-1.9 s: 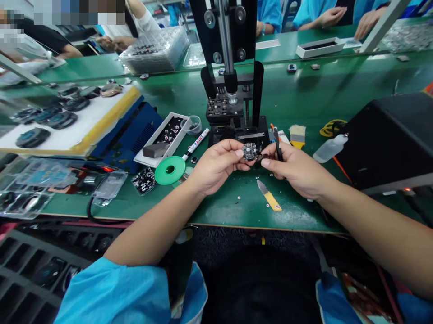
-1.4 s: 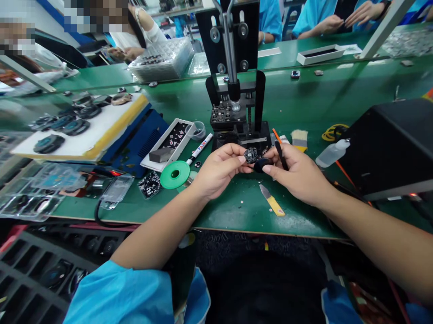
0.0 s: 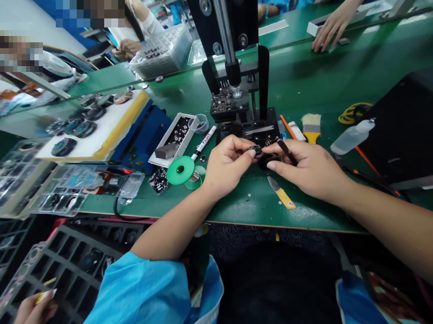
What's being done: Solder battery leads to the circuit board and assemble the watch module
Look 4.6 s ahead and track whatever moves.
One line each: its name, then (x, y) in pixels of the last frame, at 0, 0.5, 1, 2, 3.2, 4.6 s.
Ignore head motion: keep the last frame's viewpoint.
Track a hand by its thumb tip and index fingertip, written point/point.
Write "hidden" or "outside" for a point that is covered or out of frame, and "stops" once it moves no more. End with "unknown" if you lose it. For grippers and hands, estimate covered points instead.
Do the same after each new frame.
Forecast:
small watch circuit board: (256, 150) (256, 150) (251, 144) (258, 157) (259, 162) (263, 158)
round black watch display: (267, 162) (267, 162) (270, 158) (279, 151) (282, 148) (286, 153)
black tweezers: (288, 154) (289, 155) (297, 142) (295, 136) (295, 134) (298, 139)
left hand: (263, 152)/(248, 153) (263, 151)/(249, 154) (255, 145)/(247, 131) (261, 154)/(251, 149) (263, 157)/(261, 149) (267, 161)/(266, 148)
right hand: (269, 164)/(260, 152) (268, 163)/(260, 156) (270, 158)/(268, 139) (280, 152)/(280, 137) (272, 157)/(279, 142) (264, 155)/(277, 153)

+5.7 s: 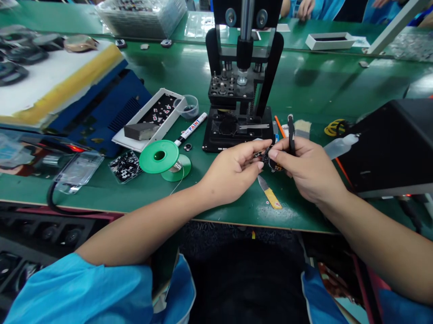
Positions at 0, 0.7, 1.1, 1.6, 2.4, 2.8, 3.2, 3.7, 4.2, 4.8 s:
small watch circuit board: (262, 157) (260, 159) (260, 158) (260, 160) (264, 163) (257, 157) (254, 155) (251, 154) (251, 150) (250, 147)
round black watch display: (275, 161) (274, 163) (273, 163) (272, 164) (273, 167) (271, 169) (269, 168) (260, 171) (264, 167) (258, 166)
black tweezers: (292, 140) (290, 141) (290, 140) (290, 141) (284, 143) (282, 147) (281, 148) (276, 158) (281, 148) (277, 148)
left hand: (266, 167)/(277, 146) (258, 166)/(279, 147) (256, 165)/(281, 146) (256, 164)/(282, 147) (259, 171)/(286, 148) (258, 163)/(272, 143) (260, 159)/(270, 144) (253, 155)/(270, 139) (256, 152)/(263, 134) (254, 149)/(258, 137)
right hand: (266, 152)/(272, 154) (266, 154)/(273, 155) (264, 155)/(273, 153) (264, 154)/(272, 153) (264, 157)/(271, 152) (262, 158)/(272, 159) (266, 158)/(268, 159) (259, 165)/(259, 163) (261, 159)/(268, 156) (261, 160)/(263, 152)

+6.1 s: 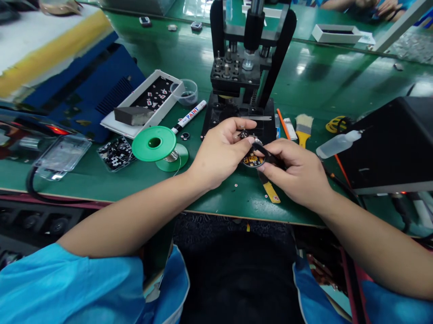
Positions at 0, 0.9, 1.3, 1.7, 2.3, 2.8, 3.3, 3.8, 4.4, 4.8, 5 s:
small watch circuit board: (248, 136) (255, 142) (261, 148) (263, 163) (270, 148) (268, 141) stops
round black watch display: (253, 157) (263, 158) (262, 166) (262, 178) (263, 162) (262, 157) stops
black tweezers: (271, 157) (297, 125) (282, 139) (285, 139) (294, 129) (287, 135) (285, 135) (290, 131) (293, 130) stops
left hand: (255, 140)/(257, 127) (269, 158)/(269, 132) (272, 170)/(277, 138) (269, 187)/(286, 146) (270, 172)/(268, 157) (271, 167)/(268, 146) stops
right hand: (257, 164)/(257, 161) (274, 138)/(276, 137) (270, 157)/(268, 157) (266, 156)/(271, 155) (274, 146)/(279, 142) (271, 152)/(273, 153) (271, 153)/(273, 155) (271, 155)/(275, 149) (272, 155)/(281, 149) (271, 151)/(281, 148) (270, 155)/(280, 150)

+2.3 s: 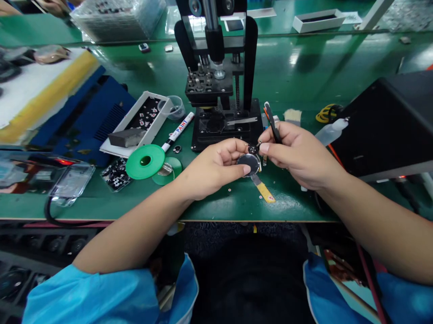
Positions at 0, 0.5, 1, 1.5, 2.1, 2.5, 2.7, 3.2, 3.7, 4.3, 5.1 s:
small watch circuit board: (254, 150) (251, 144) (251, 146) (253, 146) (253, 146) (253, 146) (253, 147) (251, 139) (254, 147) (249, 156) (251, 171)
round black watch display: (248, 165) (247, 160) (247, 161) (247, 161) (248, 161) (248, 161) (248, 161) (243, 153) (241, 154) (237, 151) (238, 169)
black tweezers: (274, 128) (268, 135) (267, 135) (271, 130) (274, 129) (275, 128) (274, 129) (300, 119) (300, 122) (298, 123) (303, 128)
left hand: (256, 174)/(254, 159) (256, 169)/(251, 148) (255, 168)/(254, 150) (254, 169)/(252, 152) (255, 170)/(253, 150) (255, 169)/(254, 150) (255, 169)/(254, 150) (248, 150)/(244, 144) (247, 147)/(247, 144) (238, 146)/(239, 147) (242, 154)/(240, 162)
right hand: (257, 148)/(262, 143) (256, 153)/(258, 154) (256, 154)/(259, 156) (257, 156)/(259, 150) (257, 156)/(266, 149) (256, 153)/(265, 149) (256, 157)/(265, 150) (285, 97)/(282, 135) (283, 106)/(284, 125) (266, 136)/(277, 131) (266, 150)/(274, 142)

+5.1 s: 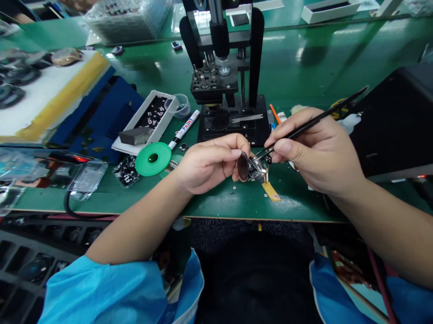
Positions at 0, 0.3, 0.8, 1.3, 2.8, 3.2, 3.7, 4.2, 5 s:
small watch circuit board: (256, 168) (255, 165) (253, 160) stops
round black watch display: (243, 167) (242, 160) stops
black tweezers: (311, 123) (313, 124) (313, 120) (308, 117) (303, 122) (303, 122) (302, 124) (304, 123) (315, 112)
left hand: (247, 151)/(245, 159) (243, 147)/(244, 154) (246, 145)/(243, 151) stops
right hand: (271, 147)/(280, 139) (273, 148)/(282, 141) (274, 138)/(284, 138) (269, 133)/(282, 133) (267, 141)/(279, 138) (268, 141)/(280, 138) (267, 142)/(281, 138) (268, 144)/(280, 139) (279, 119)/(292, 124)

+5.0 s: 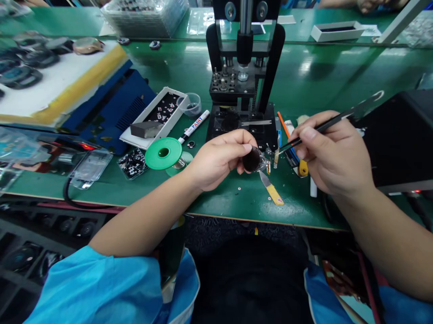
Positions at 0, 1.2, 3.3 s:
small watch circuit board: (263, 162) (269, 143) hidden
round black watch display: (252, 159) (258, 153) (265, 155)
left hand: (257, 147)/(253, 151) (268, 154)/(261, 142) (264, 153)/(271, 149)
right hand: (295, 126)/(304, 132) (264, 159)/(271, 157) unknown

